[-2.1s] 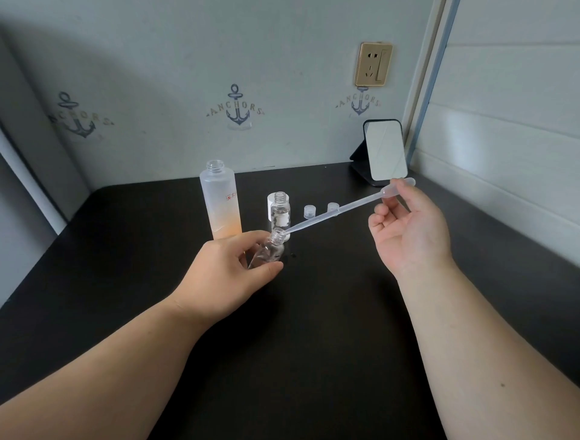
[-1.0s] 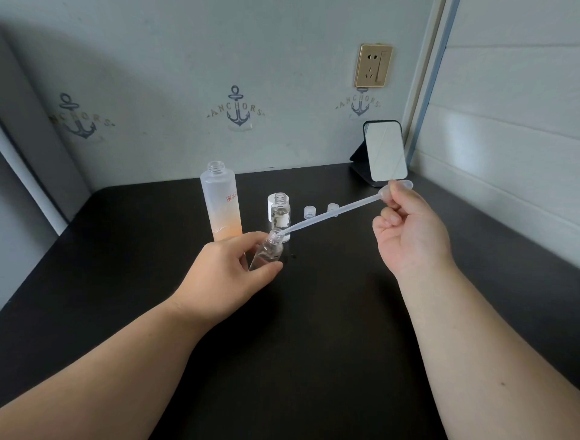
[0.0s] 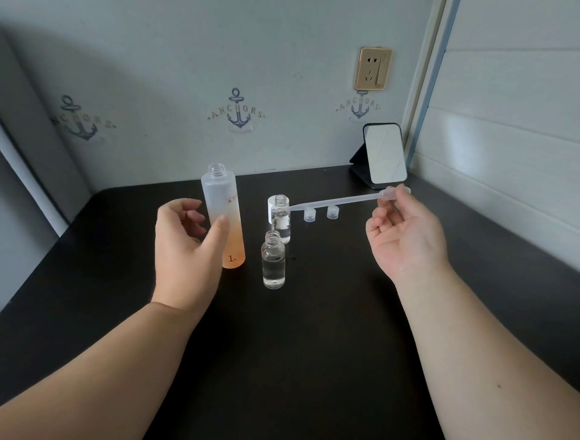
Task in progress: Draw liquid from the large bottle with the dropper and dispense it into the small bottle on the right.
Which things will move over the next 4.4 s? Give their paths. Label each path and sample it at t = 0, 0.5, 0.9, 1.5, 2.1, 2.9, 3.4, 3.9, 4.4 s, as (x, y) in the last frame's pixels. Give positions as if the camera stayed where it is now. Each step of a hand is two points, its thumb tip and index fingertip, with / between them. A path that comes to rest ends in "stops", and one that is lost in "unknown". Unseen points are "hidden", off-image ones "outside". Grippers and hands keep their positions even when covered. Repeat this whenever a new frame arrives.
large frosted orange bottle: (224, 215) (231, 216) (237, 217) (252, 229) (258, 234) (257, 232) (249, 229) (232, 216) (227, 215)
plastic dropper: (348, 200) (337, 187) (339, 185) (327, 204) (300, 222) (300, 221) (321, 204) (343, 194) (347, 211)
left hand: (221, 218)/(197, 202) (247, 233)/(233, 213) (247, 236)/(243, 213) (242, 249)/(241, 213) (247, 250)/(246, 215) (247, 250)/(245, 216) (243, 247)/(238, 212) (241, 232)/(230, 212) (247, 231)/(222, 212)
right hand: (390, 188)/(382, 194) (386, 188)/(380, 190) (390, 183)/(384, 187) (367, 193)/(364, 193) (314, 218)/(315, 213) (334, 206)/(327, 206) (364, 193)/(363, 196) (393, 192)/(389, 194) (389, 192)/(389, 194)

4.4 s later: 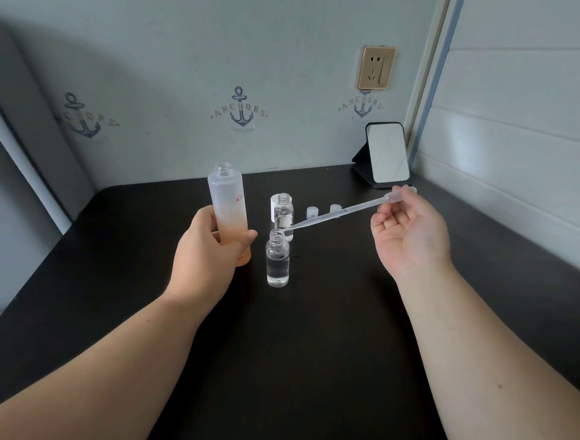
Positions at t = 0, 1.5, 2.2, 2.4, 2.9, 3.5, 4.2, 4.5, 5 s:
large frosted orange bottle: (230, 213) (232, 210) (232, 210) (232, 210) (232, 210) (232, 210) (234, 212) (242, 213) (243, 218)
plastic dropper: (350, 210) (356, 208) (353, 208) (354, 208) (353, 209) (353, 202) (344, 186) (344, 179) (344, 190)
left hand: (250, 229)/(226, 210) (282, 267)/(280, 242) (281, 266)/(285, 245) (281, 266)/(285, 246) (280, 266)/(281, 260) (252, 237)/(260, 234) (248, 230)/(236, 213) (248, 233)/(246, 214) (240, 237)/(237, 209)
right hand: (393, 191)/(392, 193) (397, 184)/(395, 189) (393, 185)/(400, 188) (393, 184)/(402, 188) (393, 187)/(402, 190) (397, 187)/(395, 187) (396, 182)/(392, 188) (399, 178)/(393, 183) (394, 183)/(394, 185)

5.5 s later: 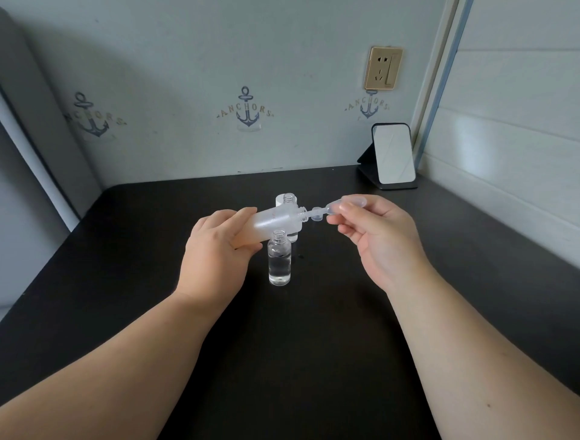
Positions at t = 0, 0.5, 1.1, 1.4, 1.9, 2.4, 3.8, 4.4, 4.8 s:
large frosted orange bottle: (264, 226) (264, 225) (255, 220) (240, 211) (235, 211) stops
plastic dropper: (308, 215) (306, 215) (334, 196) (348, 186) (359, 205) (358, 204) (359, 203) (356, 205) (357, 209)
left hand: (254, 244)/(251, 209) (254, 242)/(250, 206) (244, 240)/(237, 205) (241, 229)/(236, 210) (250, 226)/(229, 209) (222, 217)/(213, 204) (285, 264)/(285, 247) (285, 264)/(288, 249) (286, 264)/(292, 245)
right hand: (341, 208)/(341, 206) (334, 210)/(330, 205) (380, 191)/(377, 191) (399, 188)/(395, 188) (398, 189)/(397, 189) (401, 183)/(399, 187) (402, 179)/(401, 180) (399, 183)/(398, 179) (396, 188)/(400, 186)

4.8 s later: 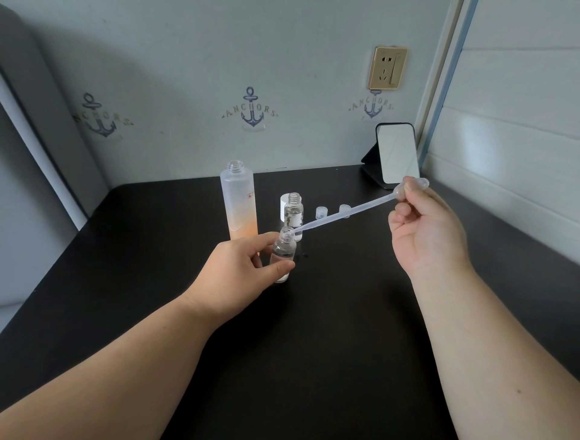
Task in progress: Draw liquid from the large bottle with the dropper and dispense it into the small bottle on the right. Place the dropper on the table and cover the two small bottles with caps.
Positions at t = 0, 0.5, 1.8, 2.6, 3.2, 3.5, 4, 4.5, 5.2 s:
plastic dropper: (362, 208) (363, 202) (319, 264) (318, 282) stops
small clear bottle: (284, 254) (284, 247) (285, 243) (284, 240) (288, 237) (290, 237) (294, 234) (297, 237) (300, 238)
small translucent cap: (322, 212) (322, 212) (322, 212) (322, 212) (322, 212) (328, 218) (320, 212) (311, 220) (313, 222)
left hand: (291, 262)/(297, 244) (290, 254)/(292, 246) (235, 239)/(247, 242) (291, 241)/(271, 255) (296, 233)/(282, 234) (299, 235)/(286, 234) (305, 237)/(295, 234) (306, 241)/(299, 234) (309, 243)/(299, 243)
right hand: (401, 187)/(404, 185) (404, 188)/(407, 191) (370, 248)/(369, 242) (355, 285)/(351, 261) (328, 222)/(322, 198) (328, 220)/(319, 209) (323, 210)/(315, 200) (314, 222)/(304, 205) (315, 223)/(308, 203)

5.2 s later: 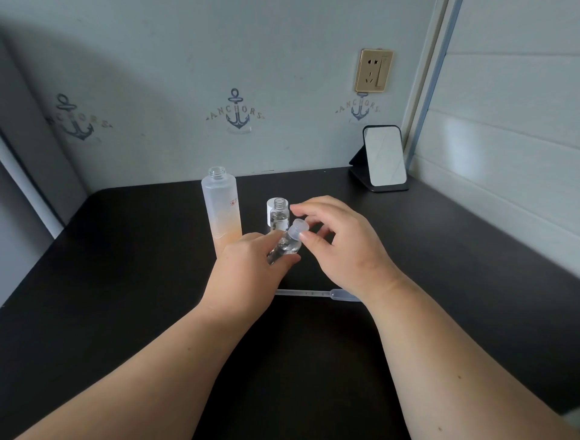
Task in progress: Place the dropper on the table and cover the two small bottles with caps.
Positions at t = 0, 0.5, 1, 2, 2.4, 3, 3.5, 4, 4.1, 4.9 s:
small clear bottle: (285, 246) (285, 246) (285, 246) (283, 247) (283, 247) (313, 221) (321, 214) stops
small clear bottle: (280, 217) (280, 217) (280, 217) (280, 217) (280, 217) (280, 217) (280, 217) (281, 217) (281, 216) (290, 240)
small translucent cap: (298, 230) (298, 230) (297, 230) (299, 231) (300, 231) (316, 201) stops
left hand: (295, 250)/(285, 250) (294, 249)/(284, 250) (294, 250)/(285, 247) (295, 249)/(287, 246) (295, 248)/(288, 241) (282, 250)/(269, 241) (282, 232)/(266, 240) (287, 227)/(270, 232) (288, 225)/(270, 231) (298, 249)/(284, 234)
right hand: (301, 230)/(294, 209) (300, 228)/(293, 214) (296, 226)/(296, 212) (294, 234)/(291, 210) (294, 232)/(291, 217) (309, 203)/(312, 189) (339, 186)/(333, 183) (342, 225)/(324, 205) (343, 225)/(326, 211) (331, 207)/(330, 199)

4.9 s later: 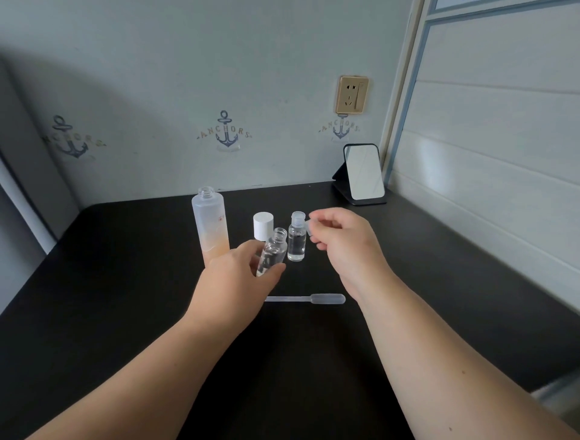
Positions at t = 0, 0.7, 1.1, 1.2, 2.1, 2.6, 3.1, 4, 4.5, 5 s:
small clear bottle: (273, 252) (273, 262) (276, 265) (276, 265) (278, 264) (278, 264) (278, 265) (326, 240) (321, 237) (320, 236)
small translucent cap: (310, 227) (292, 247) (294, 250) (294, 249) (293, 248) (293, 249) (294, 250) (333, 219) (324, 215) (324, 215)
left hand: (281, 260)/(268, 246) (276, 270)/(274, 259) (281, 272)/(277, 261) (282, 272)/(277, 264) (283, 271)/(277, 269) (283, 271)/(275, 270) (282, 270)/(275, 271) (271, 261)/(268, 248) (268, 261)/(267, 249) (256, 257)/(258, 249)
right hand: (311, 221)/(310, 214) (294, 250)/(287, 227) (293, 251)/(290, 232) (292, 249)/(293, 229) (296, 249)/(290, 234) (296, 248)/(293, 233) (298, 248)/(291, 228) (336, 218)/(333, 203) (328, 219)/(324, 202) (327, 252)/(324, 235)

